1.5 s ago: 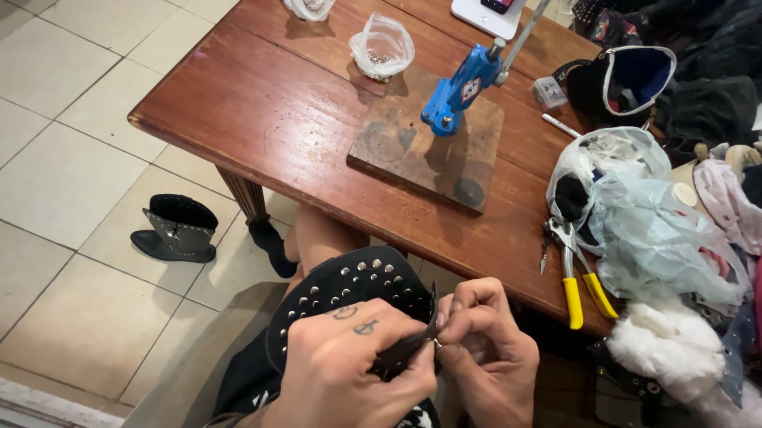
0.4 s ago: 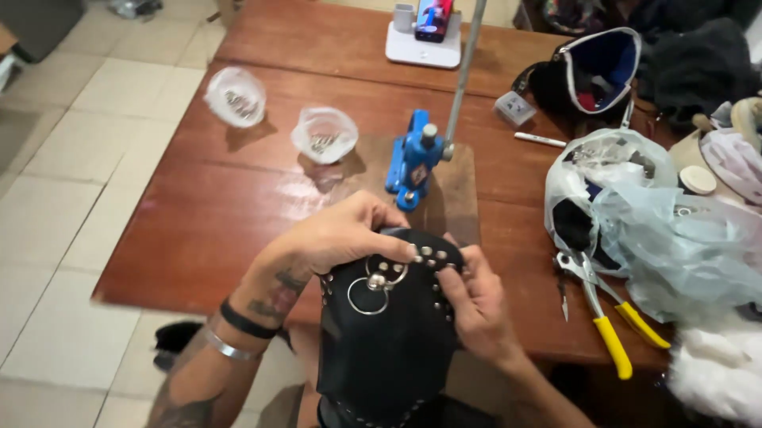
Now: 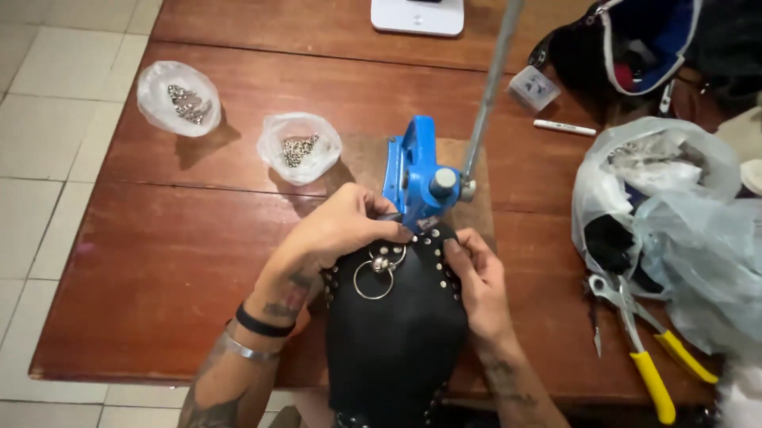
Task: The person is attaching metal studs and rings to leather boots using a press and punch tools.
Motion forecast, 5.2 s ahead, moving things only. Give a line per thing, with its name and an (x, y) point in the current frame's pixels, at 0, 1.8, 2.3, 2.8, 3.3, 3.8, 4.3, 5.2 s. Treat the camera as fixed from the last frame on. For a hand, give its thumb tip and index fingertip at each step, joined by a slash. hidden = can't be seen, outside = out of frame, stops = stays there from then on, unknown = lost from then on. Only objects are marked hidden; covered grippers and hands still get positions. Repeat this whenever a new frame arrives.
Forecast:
black studded leather boot: (393, 339) (372, 339) (373, 343) (373, 340) (378, 368) outside outside outside
left hand: (405, 241)/(402, 241) (394, 219)/(387, 218) (399, 221)/(393, 219) (396, 222)/(391, 221) (384, 258)/(387, 253) outside outside outside

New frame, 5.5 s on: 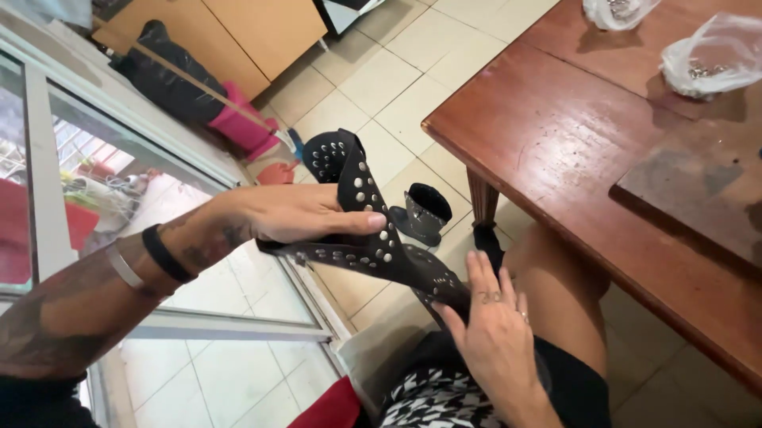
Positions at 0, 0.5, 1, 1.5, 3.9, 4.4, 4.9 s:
black studded leather boot: (423, 276) (437, 305) (471, 317) (472, 318) (378, 129) (630, 15) (631, 62)
left hand: (379, 224)/(363, 254) (385, 265)/(381, 290) (397, 318)/(396, 318) (403, 290)/(402, 297) (309, 47)/(327, 62) (568, 96)/(591, 89) (606, 158)/(627, 147)
right hand: (443, 309)/(474, 261) (440, 343)/(445, 307) (446, 358)/(426, 318) (434, 359)/(426, 324) outside (749, 383)/outside (674, 250)/(753, 206)

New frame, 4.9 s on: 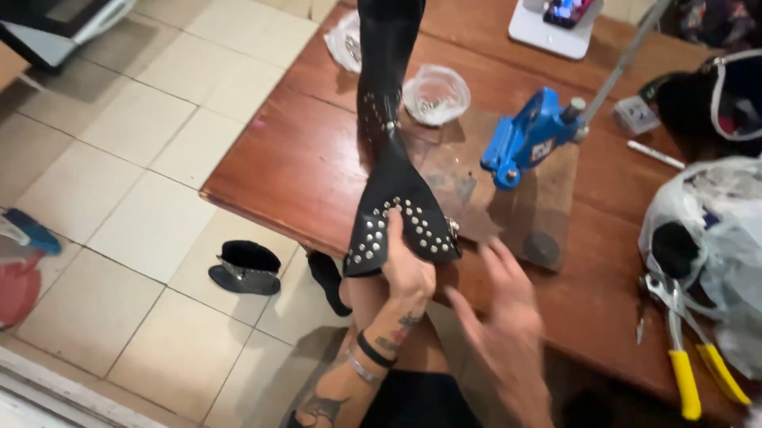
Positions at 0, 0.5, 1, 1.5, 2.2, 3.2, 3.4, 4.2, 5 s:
black studded leather boot: (383, 137) (382, 158) (388, 169) (379, 154) (387, 166) (392, 175) (394, 176) (392, 168) (395, 177)
yellow-handled hole punch pliers: (683, 339) (683, 339) (683, 339) (673, 336) outside (445, 329) (441, 324) (437, 290) (440, 312)
left hand: (391, 218)/(403, 203) (362, 251)/(386, 236) (356, 267)/(372, 248) (354, 267)/(365, 250) (360, 260)/(373, 241) (369, 271)/(382, 255) (370, 271)/(383, 254) (378, 275)/(387, 258) (395, 270)/(391, 260)
right hand: (455, 294)/(487, 252) (447, 261)/(428, 235) (450, 261)/(437, 234) (668, 358)/(722, 345) outside (436, 364)/(436, 338) (430, 353)/(433, 324) (419, 316)/(415, 315) (426, 354)/(424, 315)

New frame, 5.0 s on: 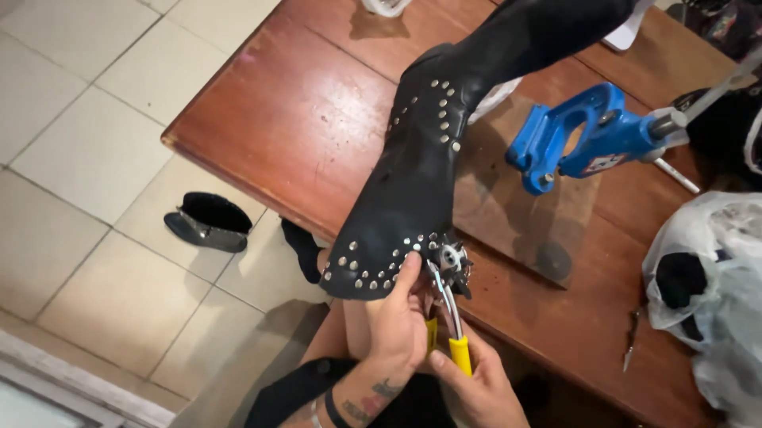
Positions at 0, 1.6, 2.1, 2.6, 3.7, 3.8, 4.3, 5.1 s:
black studded leather boot: (429, 149) (369, 24) (358, 115) (419, 213) (449, 140) (443, 136) (459, 117) (506, 100)
yellow-handled hole punch pliers: (449, 307) (693, 336) (693, 336) (693, 336) (693, 336) (693, 336) (693, 336) hidden
white marker pen: (676, 176) (676, 176) hidden hidden (589, 27) (581, 72) (554, 224) (599, 189)
small white marker cap: hidden hidden hidden hidden hidden hidden outside (465, 169)
left hand: (413, 259)/(408, 246) outside outside (454, 89)/outside outside outside (443, 80)/outside (495, 197)/(469, 176)
right hand: (435, 356)/(433, 309) (730, 209)/(748, 224) unknown

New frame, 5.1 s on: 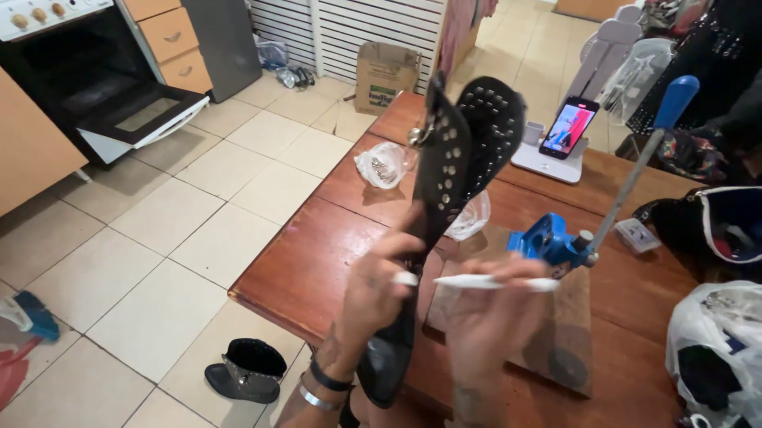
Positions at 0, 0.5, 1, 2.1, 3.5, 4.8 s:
black studded leather boot: (423, 232) (395, 229) (397, 225) (396, 213) (399, 216) (398, 228)
white marker pen: (494, 283) (452, 274) (437, 265) (427, 256) (429, 258) (449, 267)
small white marker cap: (405, 279) (375, 267) (377, 266) (380, 259) (382, 264) (382, 268)
left hand: (426, 297)/(412, 285) (378, 260)/(392, 264) (375, 261)/(392, 262) (374, 262)/(394, 257) (378, 264)/(396, 263) (385, 259)/(393, 260)
right hand: (523, 283)/(502, 279) (470, 293)/(467, 267) (436, 271)/(451, 263) (420, 264)/(436, 253) (423, 266)/(435, 257) (452, 257)/(454, 261)

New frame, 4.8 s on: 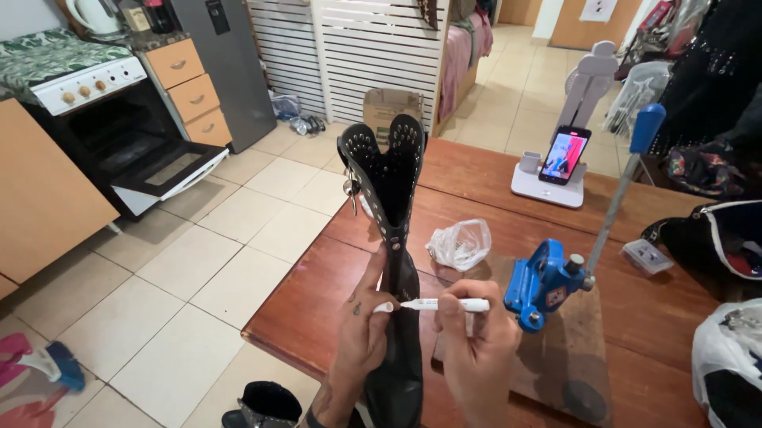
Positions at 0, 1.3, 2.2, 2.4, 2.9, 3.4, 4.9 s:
black studded leather boot: (396, 267) (402, 288) (417, 298) (412, 288) (328, 285) (338, 309) (397, 333)
white marker pen: (445, 304) (646, 369) (675, 427) stops
left hand: (386, 299)/(394, 299) (350, 299)/(379, 304) (403, 244)/(388, 216) (373, 227)/(362, 170) (256, 319)/(248, 325) (283, 399)/(305, 382) outside/(376, 421)
right hand: (448, 294)/(451, 298) (647, 386)/(654, 379) outside/(406, 384) (418, 419)/(410, 378) (452, 335)/(413, 330) (454, 297)/(433, 276) outside

